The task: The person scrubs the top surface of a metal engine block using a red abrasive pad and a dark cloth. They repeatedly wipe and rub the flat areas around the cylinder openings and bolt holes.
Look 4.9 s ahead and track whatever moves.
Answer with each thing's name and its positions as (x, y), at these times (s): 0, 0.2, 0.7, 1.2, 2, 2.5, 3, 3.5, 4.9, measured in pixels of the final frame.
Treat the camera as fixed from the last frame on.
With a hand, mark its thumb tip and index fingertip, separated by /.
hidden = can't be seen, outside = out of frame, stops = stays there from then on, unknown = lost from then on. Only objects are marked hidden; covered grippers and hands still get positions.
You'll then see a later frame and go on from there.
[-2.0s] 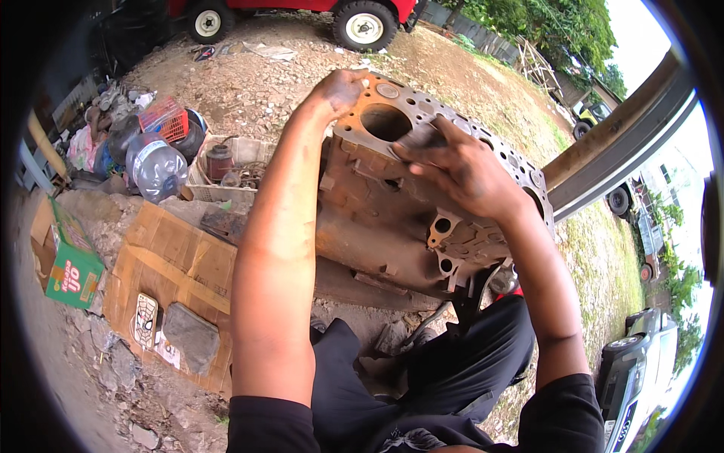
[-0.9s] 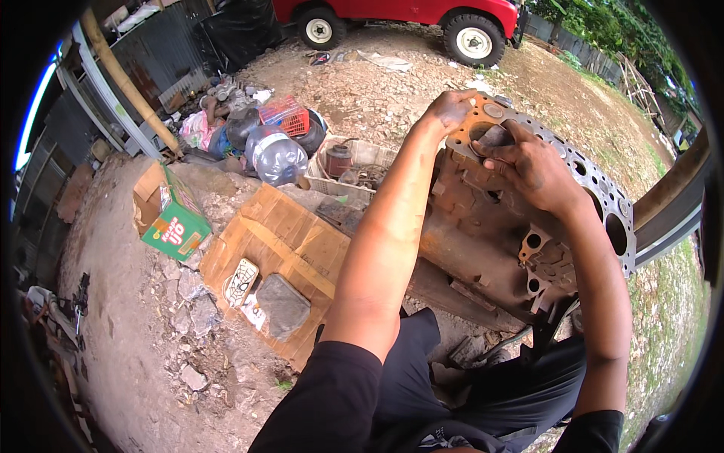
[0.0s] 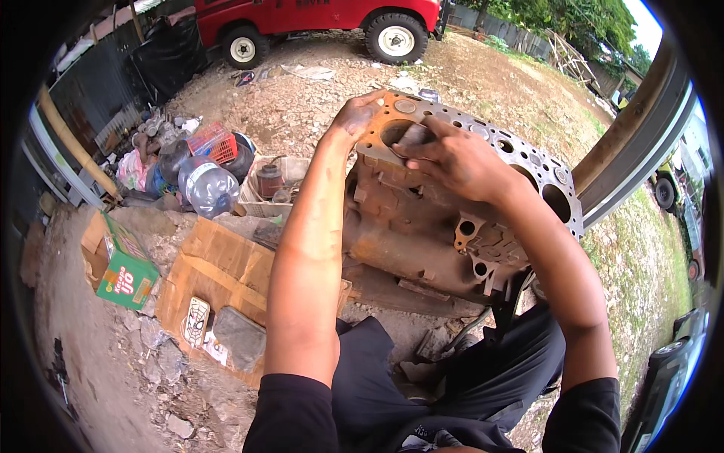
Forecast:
red abrasive pad with grey backing: (415, 137) (427, 144) (415, 136) (399, 131) (450, 156) (447, 143) (455, 155) (468, 163) (456, 245)
left hand: (386, 102)/(391, 91) (386, 98)/(387, 87) (389, 99)/(395, 89) (388, 100)/(396, 90) (389, 97)/(394, 89) (387, 99)/(392, 90) (384, 97)/(389, 91) (382, 99)/(389, 89) (440, 219)/(413, 204)
right hand: (419, 169)/(415, 159) (423, 173)/(415, 159) (416, 168)/(407, 152) (405, 166)/(398, 146) (443, 184)/(428, 164) (439, 172)/(426, 153) (442, 184)/(428, 166) (462, 192)/(447, 170) (459, 276)/(463, 225)

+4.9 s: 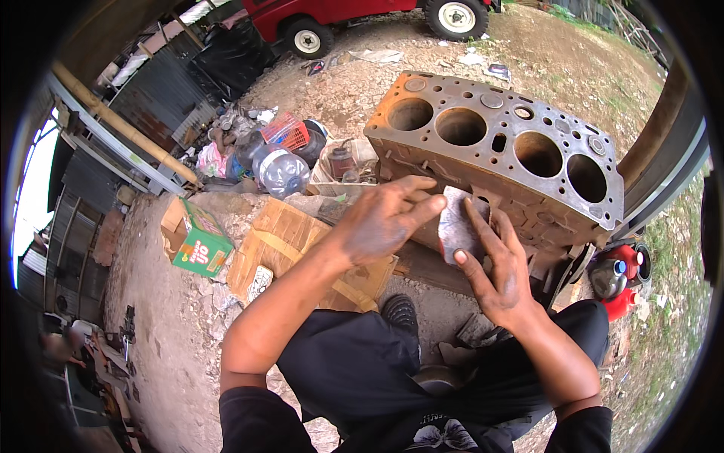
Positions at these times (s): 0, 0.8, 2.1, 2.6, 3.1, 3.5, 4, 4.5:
red abrasive pad with grey backing: (462, 225) (344, 140) (352, 134) (352, 147) (355, 138) (357, 136) (359, 132) (358, 130)
left hand: (438, 197)/(426, 184) (360, 114)/(355, 125) (377, 114)/(360, 124) (374, 126)/(357, 135) (370, 120)/(355, 131) (374, 114)/(360, 125) (376, 112)/(361, 122) (377, 108)/(363, 116)
right hand: (457, 257)/(469, 204) (468, 250)/(474, 194) (504, 255)/(508, 189) (577, 106)/(583, 76) (572, 125)/(584, 107) (573, 126)/(585, 108) (576, 130)/(586, 113) (579, 131)/(586, 112)

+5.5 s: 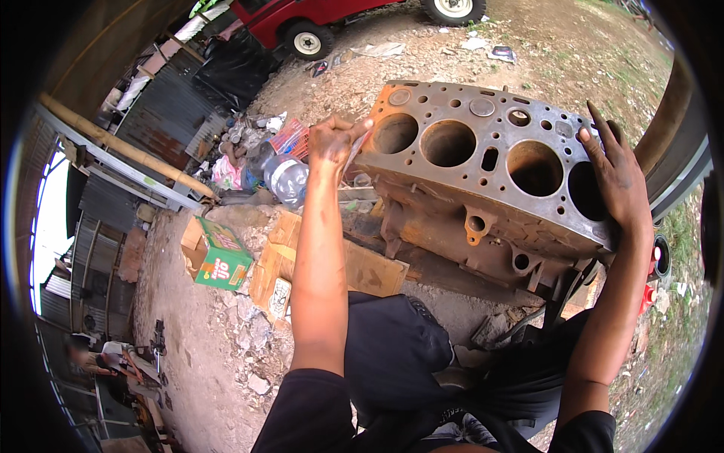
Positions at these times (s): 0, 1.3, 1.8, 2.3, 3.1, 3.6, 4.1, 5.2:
red abrasive pad with grey backing: (358, 146) (352, 149) (353, 134) (360, 131) (352, 155) (373, 125) (375, 128) (353, 155)
left hand: (371, 123)/(356, 134) (373, 122)/(361, 139) (369, 111)/(356, 129) (378, 111)/(359, 125) (371, 129)/(354, 138) (382, 112)/(365, 103) (385, 144)/(375, 120) (359, 162)/(353, 159)

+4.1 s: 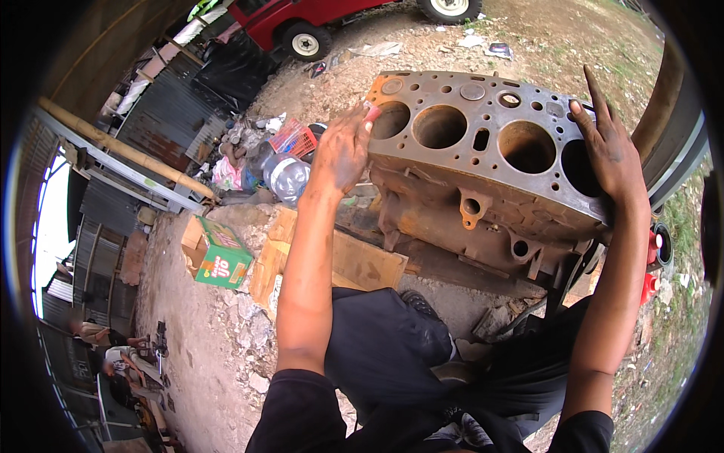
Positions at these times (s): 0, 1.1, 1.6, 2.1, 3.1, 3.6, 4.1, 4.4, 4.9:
red abrasive pad with grey backing: (366, 118) (345, 145) (345, 123) (343, 113) (339, 135) (349, 138) (352, 137) (358, 137) (351, 124)
left hand: (376, 133)/(367, 110) (351, 151)/(346, 149) (348, 135)/(343, 120) (345, 127)/(338, 125) (339, 138)/(346, 136) (348, 138)/(348, 157) (352, 138)/(349, 154) (359, 140)/(352, 153) (356, 129)/(348, 142)
right hand: (578, 103)/(588, 70) (574, 106)/(583, 92) stops

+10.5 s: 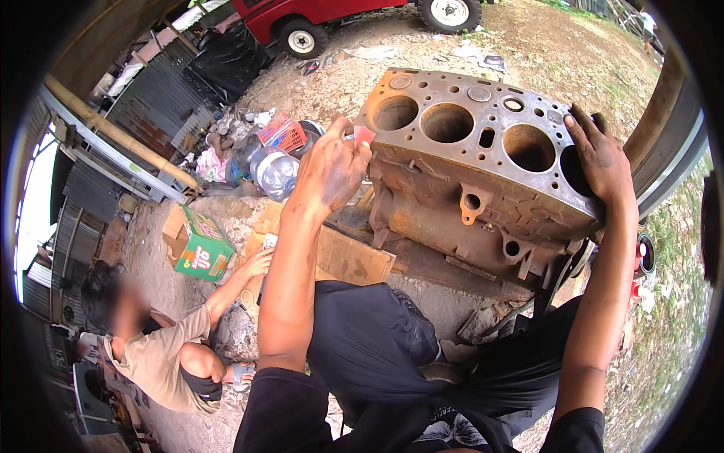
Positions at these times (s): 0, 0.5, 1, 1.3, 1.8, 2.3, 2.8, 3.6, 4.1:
red abrasive pad with grey backing: (361, 136) (346, 128) (362, 132) (315, 131) (331, 133) (351, 124) (342, 136) (335, 128) (453, 142)
left hand: (360, 141)/(351, 149) (358, 140)/(353, 143) (361, 140)/(353, 146) (325, 135)/(321, 148) (331, 136)/(338, 131) (350, 129)/(339, 136) (347, 135)/(340, 132) (317, 112)/(349, 92) (437, 127)/(443, 111)
right hand: (568, 123)/(577, 106) (564, 119)/(572, 106) (567, 121)/(575, 106) (566, 120)/(576, 106) (568, 119)/(577, 105) (570, 122)/(577, 106) (568, 123)/(577, 107) (559, 101)/(563, 73) (465, 136)/(469, 105)

